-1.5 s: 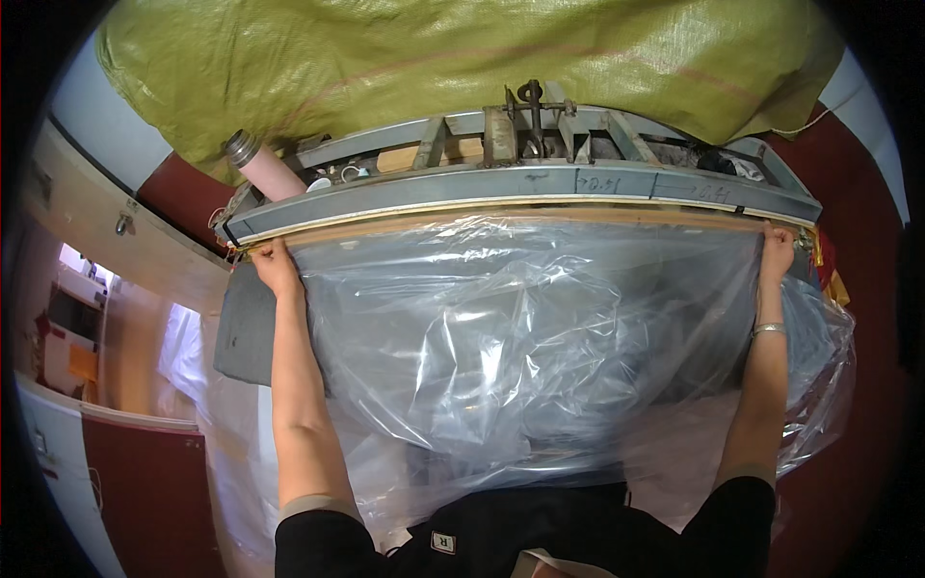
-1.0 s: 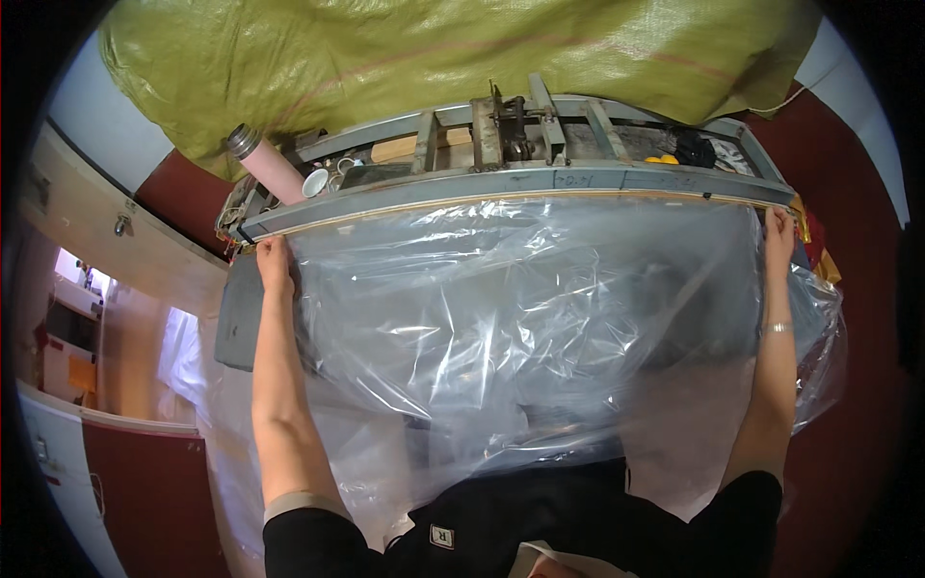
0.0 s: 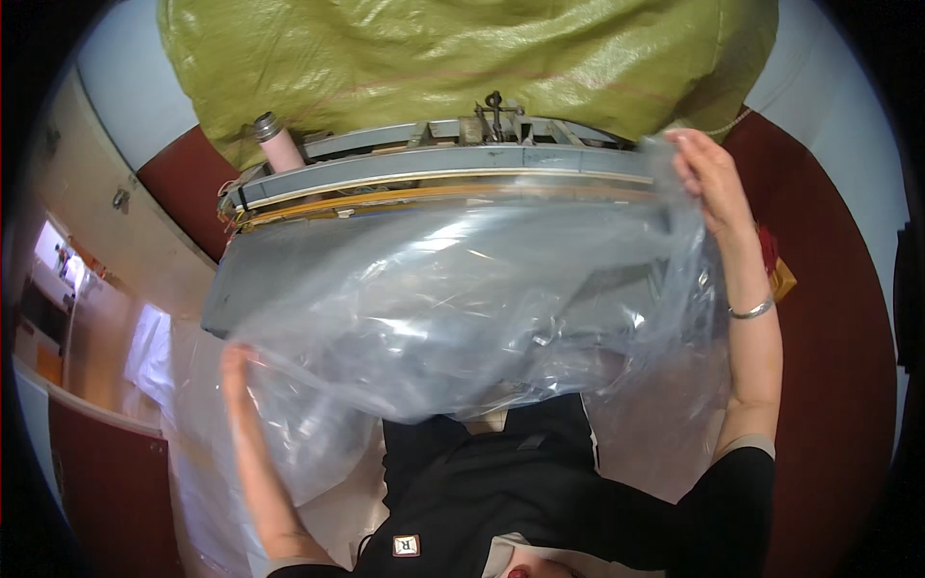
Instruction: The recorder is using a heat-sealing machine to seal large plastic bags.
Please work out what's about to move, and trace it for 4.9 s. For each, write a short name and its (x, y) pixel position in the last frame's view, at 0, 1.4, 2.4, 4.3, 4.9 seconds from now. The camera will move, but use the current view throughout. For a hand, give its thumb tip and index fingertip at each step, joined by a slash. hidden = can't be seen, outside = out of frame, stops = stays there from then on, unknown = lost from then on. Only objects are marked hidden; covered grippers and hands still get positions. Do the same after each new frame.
large clear plastic bag: (484, 303) (432, 324) (479, 321) (485, 327) (437, 326)
left hand: (237, 357)/(245, 355) (411, 323)/(413, 324) (261, 258)/(250, 250) (210, 275)/(216, 261) (121, 250)/(115, 252)
right hand: (684, 138)/(668, 137) (580, 180)/(570, 170) (758, 277)/(760, 282) (754, 269)/(755, 276) (753, 270)/(756, 276)

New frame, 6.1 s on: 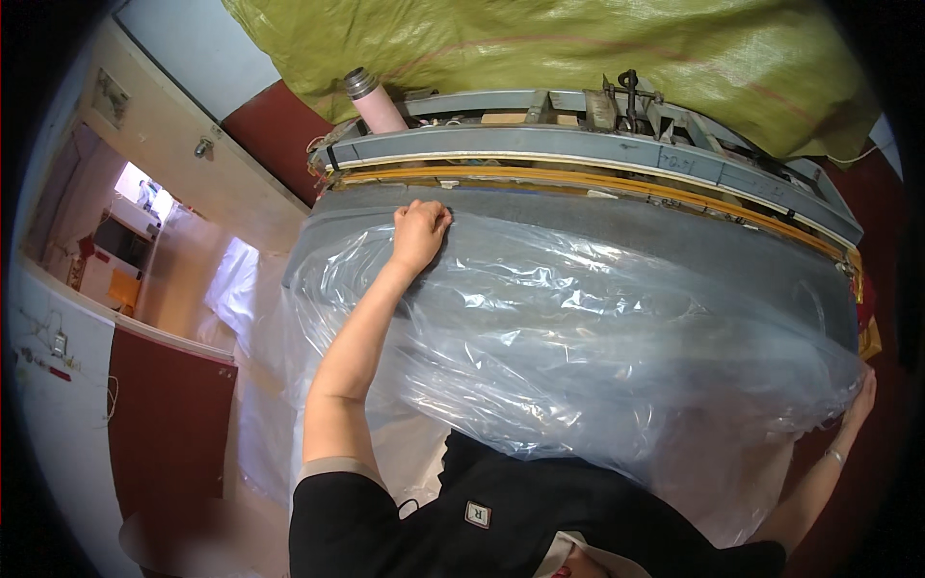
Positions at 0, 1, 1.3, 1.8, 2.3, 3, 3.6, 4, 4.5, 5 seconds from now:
large clear plastic bag: (564, 347) (622, 321) (618, 316) (596, 315) (487, 335) (571, 404) (610, 344) (613, 373) (671, 391) (621, 388)
left hand: (450, 221)/(445, 219) (373, 176)/(375, 184) (373, 173)/(372, 181) (377, 178)/(376, 178) (313, 258)/(301, 243) (326, 331)/(330, 323) (351, 215)/(342, 205) (555, 326)/(567, 303) (476, 357)/(437, 326) (444, 338)/(437, 321)
right hand: (870, 373)/(868, 369) (823, 243)/(822, 248) (830, 248)/(833, 257) (836, 229)/(839, 228) (441, 214)/(448, 199) (870, 374)/(870, 386) (857, 355)/(859, 366) (858, 351)/(859, 363) (856, 347)/(856, 357) (857, 345)/(857, 356)

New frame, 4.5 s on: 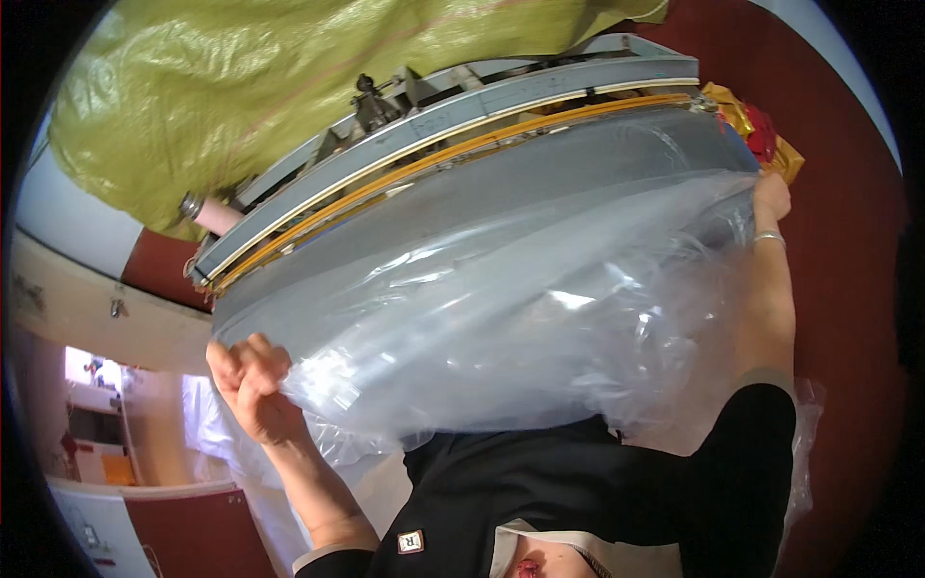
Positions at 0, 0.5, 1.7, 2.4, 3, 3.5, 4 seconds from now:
large clear plastic bag: (528, 325) (498, 344) (447, 352) (448, 348) (454, 359) (467, 326) (472, 282)
left hand: (280, 379)/(247, 369) (317, 376)/(309, 365) (259, 394)/(257, 377) (301, 328)/(293, 317) (306, 311)/(289, 311) (237, 284)/(238, 286) (239, 275)/(242, 281)
right hand: (762, 170)/(769, 180) (763, 168)/(770, 178) (764, 168)/(773, 176) (772, 171)/(783, 178) (819, 203)/(820, 208) (785, 154)/(788, 164) (686, 98)/(692, 107)

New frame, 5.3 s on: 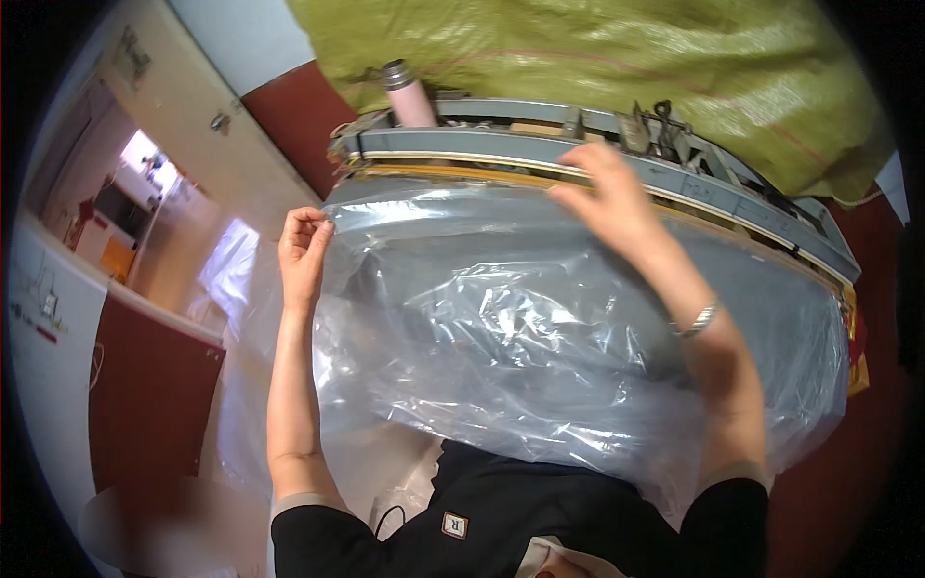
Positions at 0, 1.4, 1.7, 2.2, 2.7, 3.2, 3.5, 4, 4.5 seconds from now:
large clear plastic bag: (535, 332) (611, 369) (638, 369) (642, 380) (652, 387) (638, 347) (635, 337) (623, 342) (636, 353)
left hand: (330, 224)/(324, 217) (352, 220)/(341, 206) (393, 191)/(387, 186) (687, 346)/(683, 337) (685, 289)/(678, 285) (525, 178)/(522, 185) (518, 175)/(512, 183) (486, 175)/(483, 175) (585, 229)/(578, 233)
right hand: (572, 190)/(582, 171) (846, 385)/(847, 396) (845, 382)/(847, 394) (846, 380)/(845, 391) (862, 398)/(858, 405) (799, 280)/(798, 287) (793, 263)/(797, 273) (794, 266)/(799, 267) (837, 326)/(844, 325)

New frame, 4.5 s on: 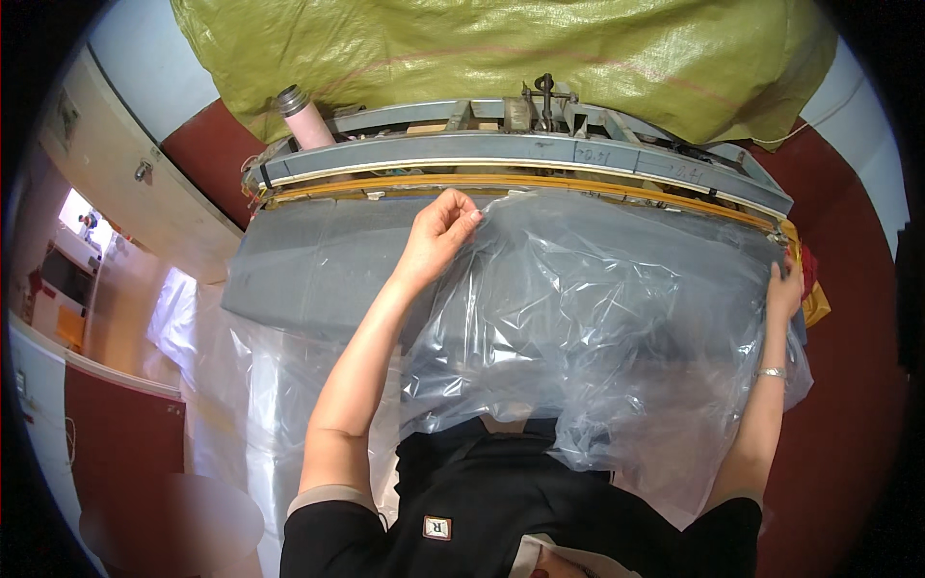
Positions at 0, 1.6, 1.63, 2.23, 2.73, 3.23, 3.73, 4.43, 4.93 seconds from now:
large clear plastic bag: (556, 325) (470, 365) (471, 365) (580, 377) (566, 359) (525, 368) (522, 377) (491, 364) (494, 362)
left hand: (475, 214)/(470, 220) (305, 275)/(295, 267) (308, 266)/(299, 255) (599, 347)/(611, 340) (647, 513)/(667, 516) (532, 436)/(544, 432) (436, 404)/(444, 390) (399, 317)/(407, 289) (374, 253)/(366, 251)
right hand: (775, 258)/(783, 256) (795, 298)/(798, 301) (796, 299)/(799, 303) (787, 290)/(787, 296) (787, 287)/(786, 294) (788, 285)/(790, 292) (787, 284)/(788, 292) (792, 288)/(793, 294) (795, 290)/(796, 293)

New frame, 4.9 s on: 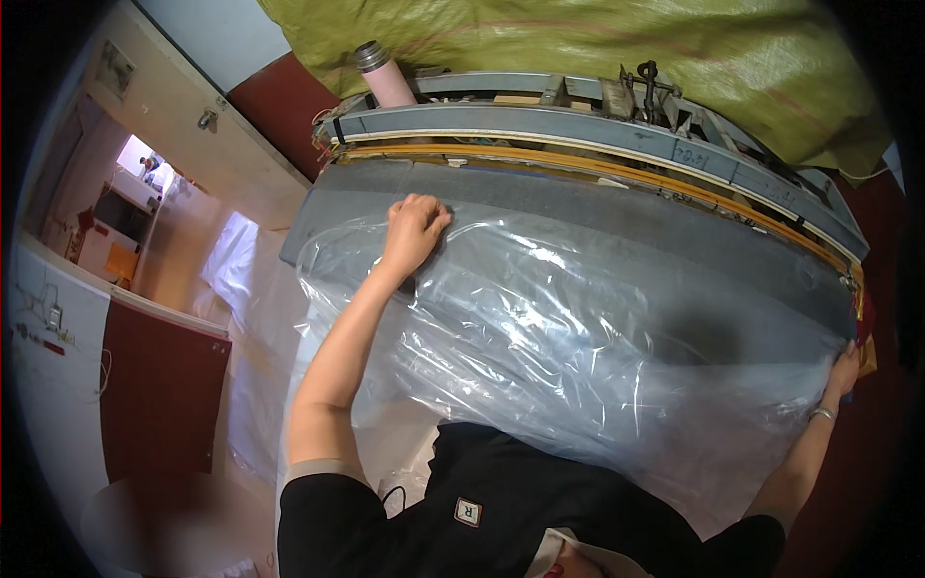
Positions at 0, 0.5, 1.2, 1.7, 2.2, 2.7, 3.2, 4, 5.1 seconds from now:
large clear plastic bag: (556, 354) (567, 350) (623, 309) (604, 307) (545, 316) (590, 336) (550, 357) (581, 341) (603, 299)
left hand: (450, 223)/(441, 220) (461, 202)/(454, 199) (401, 146)/(398, 156) (398, 149)/(394, 150) (322, 210)/(321, 210) (391, 338)/(396, 324) (305, 269)/(303, 265) (427, 193)/(427, 193) (405, 147)/(403, 151)
right hand: (853, 341)/(853, 344) (870, 356)/(867, 355) (831, 254)/(830, 264) (842, 268)/(844, 270) (651, 219)/(656, 220) (815, 331)/(817, 341) (821, 337)/(823, 345) (824, 339)/(826, 347) (813, 244)/(814, 250)

